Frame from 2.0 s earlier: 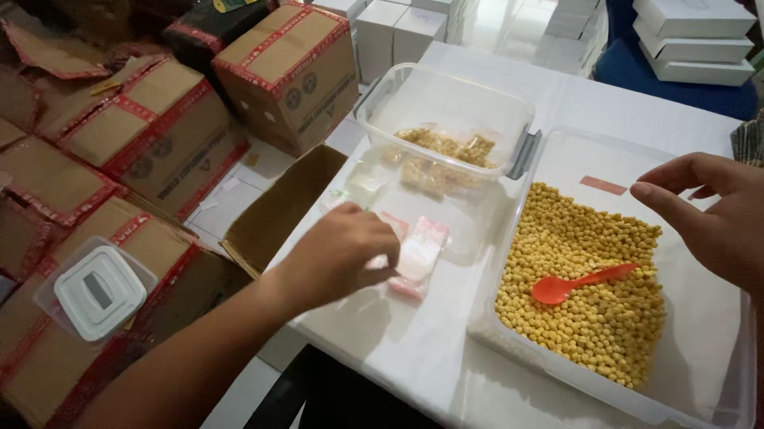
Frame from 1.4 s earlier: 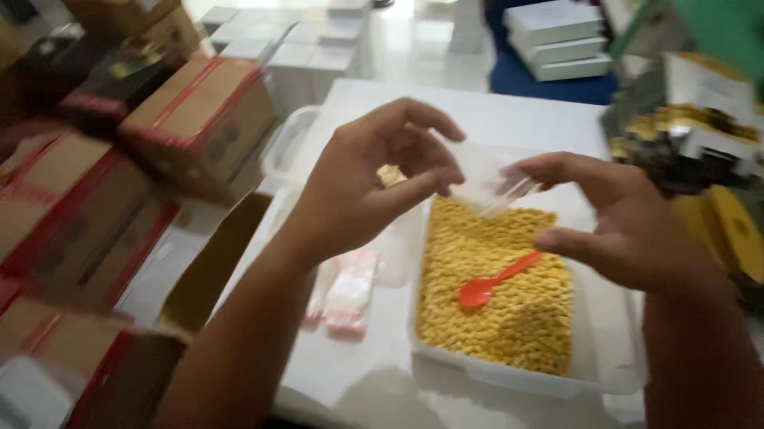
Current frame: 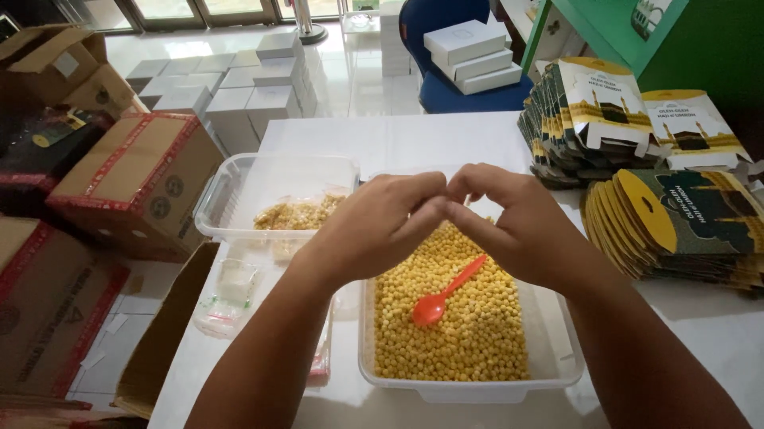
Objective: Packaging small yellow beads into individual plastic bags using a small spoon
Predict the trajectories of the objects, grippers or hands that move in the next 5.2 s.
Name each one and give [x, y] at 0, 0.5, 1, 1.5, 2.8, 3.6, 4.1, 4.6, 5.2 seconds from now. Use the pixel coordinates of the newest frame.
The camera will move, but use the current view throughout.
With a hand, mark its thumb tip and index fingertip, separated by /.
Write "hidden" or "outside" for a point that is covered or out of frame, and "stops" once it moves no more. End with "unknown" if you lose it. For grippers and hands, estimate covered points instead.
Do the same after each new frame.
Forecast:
small orange plastic spoon: [444, 294] [444, 294] [444, 294] [444, 294] [442, 298] [420, 283] [439, 286] [470, 261] [509, 180]
small clear zip bag: hidden hidden [456, 188] [458, 200] [450, 194] [436, 183] [437, 183] [441, 190] [444, 204]
left hand: [446, 202]/[430, 223] [449, 210]/[433, 220] [466, 209]/[470, 161] [470, 208]/[474, 172] [464, 208]/[455, 181] [459, 197]/[436, 175] [459, 198]/[438, 176] [459, 209]/[443, 180] [466, 224]/[455, 190]
right hand: [442, 206]/[452, 216] [457, 213]/[467, 220] [470, 190]/[488, 188] [464, 190]/[478, 199] [470, 296]/[464, 291] [435, 270]/[439, 276] [449, 271]/[454, 279] [495, 245]/[499, 255] [540, 173]/[540, 180]

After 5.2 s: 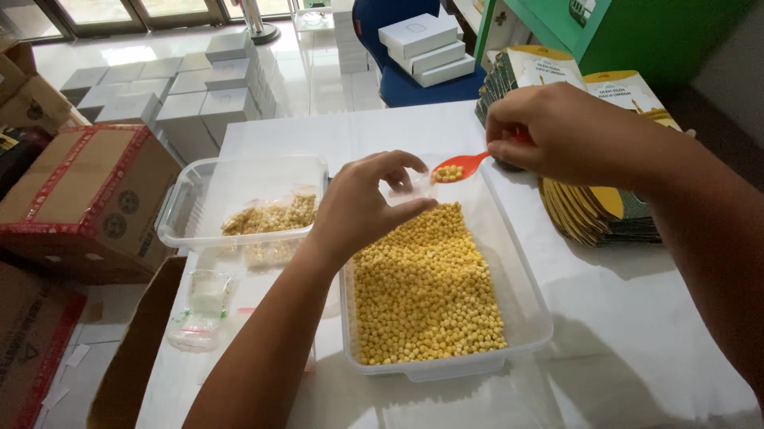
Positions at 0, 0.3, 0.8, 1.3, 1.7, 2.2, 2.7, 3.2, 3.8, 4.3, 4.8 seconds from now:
small orange plastic spoon: [473, 161] [469, 167] [459, 176] [425, 277] [424, 267] [448, 241] [482, 171] [467, 174] [466, 171] [433, 240] [410, 272]
small clear zip bag: [414, 188] [412, 190] [415, 200] [413, 177] [410, 176] [409, 177] [412, 191] [413, 194] [415, 195] [416, 180] [406, 172]
left hand: [437, 206]/[424, 175] [440, 213]/[423, 175] [440, 216]/[425, 193] [429, 183]/[416, 157] [428, 188]/[418, 159] [425, 192]/[417, 167] [434, 211]/[421, 180] [441, 213]/[424, 182] [440, 214]/[424, 184] [428, 183]/[418, 159] [425, 177]/[411, 151]
right hand: [500, 151]/[501, 158] [496, 155]/[513, 157] [515, 160]/[505, 173] [437, 266]/[444, 267] [440, 253]/[447, 257] [464, 229]/[469, 237] [501, 167]/[512, 173] [482, 169]/[498, 173] [485, 163]/[514, 172] [452, 226]/[469, 234] [426, 263]/[428, 261]

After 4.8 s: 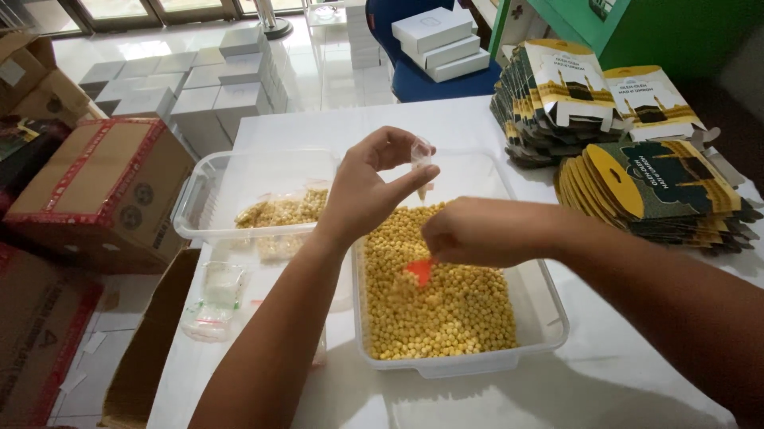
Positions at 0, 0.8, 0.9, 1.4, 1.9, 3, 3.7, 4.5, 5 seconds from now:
small orange plastic spoon: [423, 268] [494, 160] [492, 163] [490, 166] [485, 164] [437, 281] stops
small clear zip bag: [421, 167] [425, 183] [424, 184] [425, 189] [426, 188] [419, 186] [437, 174] [437, 181] [427, 183]
left hand: [441, 172]/[426, 146] [450, 202]/[437, 171] [450, 204]/[437, 170] [452, 206]/[438, 173] [454, 205]/[437, 173] [439, 188]/[415, 165] [433, 162]/[427, 164] [434, 159]/[433, 167] [427, 159]/[426, 171]
right hand: [438, 260]/[440, 258] [517, 160]/[523, 161] [514, 163]/[528, 165] [511, 163]/[526, 167] [506, 159]/[522, 162] [440, 172]/[452, 175] [449, 152]/[450, 153] [432, 159]/[440, 164] [444, 160]/[444, 168]

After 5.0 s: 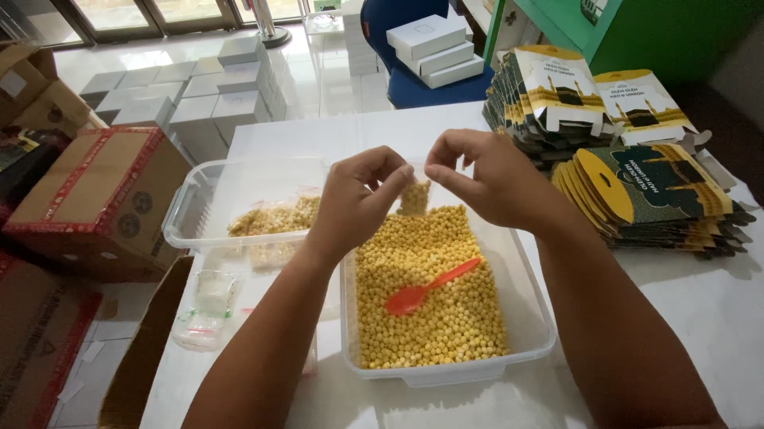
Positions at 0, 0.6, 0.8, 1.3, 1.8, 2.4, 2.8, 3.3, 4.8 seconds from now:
small clear zip bag: [414, 192] [415, 183] [419, 173] [329, 128] hidden hidden hidden hidden hidden
small clear zip bag: hidden hidden hidden hidden hidden hidden [262, 275] [413, 148] [423, 184]
left hand: [413, 167]/[412, 179] [416, 166]/[411, 165] [431, 193]/[423, 165] [350, 138]/[338, 127] [185, 163]/[183, 158] [267, 368]/[264, 381] [265, 268]/[255, 271] [397, 134]/[376, 124] [415, 188]/[402, 201]
right hand: [430, 168]/[430, 176] [430, 158]/[431, 166] [434, 152]/[437, 158] [438, 133]/[463, 178] [425, 174]/[462, 188] [431, 171]/[469, 184] [428, 173]/[452, 179] [441, 147]/[436, 150] [430, 180]/[446, 194]

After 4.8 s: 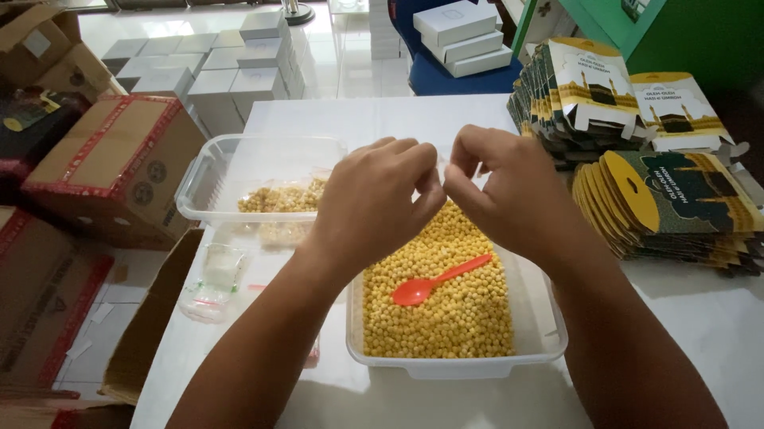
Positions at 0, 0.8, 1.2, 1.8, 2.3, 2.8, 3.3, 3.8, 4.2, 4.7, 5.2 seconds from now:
small orange plastic spoon: [436, 281] [436, 281] [436, 281] [436, 281] [436, 281] [431, 289] [410, 265] [431, 264] [507, 180] [488, 182] [491, 179]
small clear zip bag: [442, 174] [439, 166] [445, 167] [445, 171] [427, 188] [424, 184] [417, 161] [423, 171] [428, 187] [430, 192] [430, 185]
left hand: [433, 177]/[419, 190] [464, 179]/[452, 145] [468, 182]/[452, 151] [461, 180]/[459, 156] [451, 215]/[445, 171] [438, 202]/[448, 153] [432, 171]/[431, 106] [433, 180]/[438, 105] [447, 208]/[456, 117] [452, 216]/[460, 122] [453, 213]/[452, 157]
right hand: [450, 170]/[465, 186] [449, 160]/[454, 167] [447, 158]/[455, 171] [447, 168]/[463, 167] [464, 229]/[466, 235] [449, 287]/[459, 279] [424, 255]/[430, 267] [451, 252]/[461, 260] [529, 174]/[543, 184] [505, 177]/[525, 186] [518, 174]/[533, 187]

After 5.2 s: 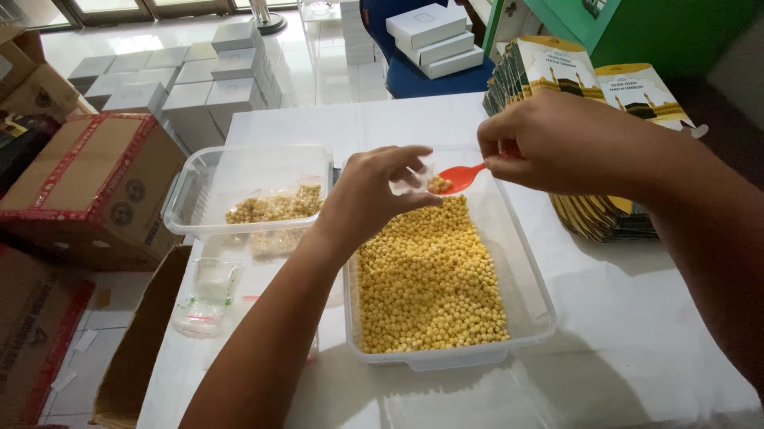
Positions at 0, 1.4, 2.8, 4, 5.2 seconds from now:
small orange plastic spoon: [472, 172] [416, 274] [471, 165] [419, 307] [475, 165]
small clear zip bag: [414, 181] [389, 138] [419, 187] [394, 155] [410, 187]
left hand: [438, 206]/[433, 153] [406, 133]/[405, 121] [445, 205]/[432, 175] [403, 135]/[410, 129] [437, 202]/[426, 176]
right hand: [496, 164]/[512, 176] [429, 256]/[438, 269] [490, 152]/[505, 169] [427, 298]/[434, 306] [493, 160]/[504, 169]

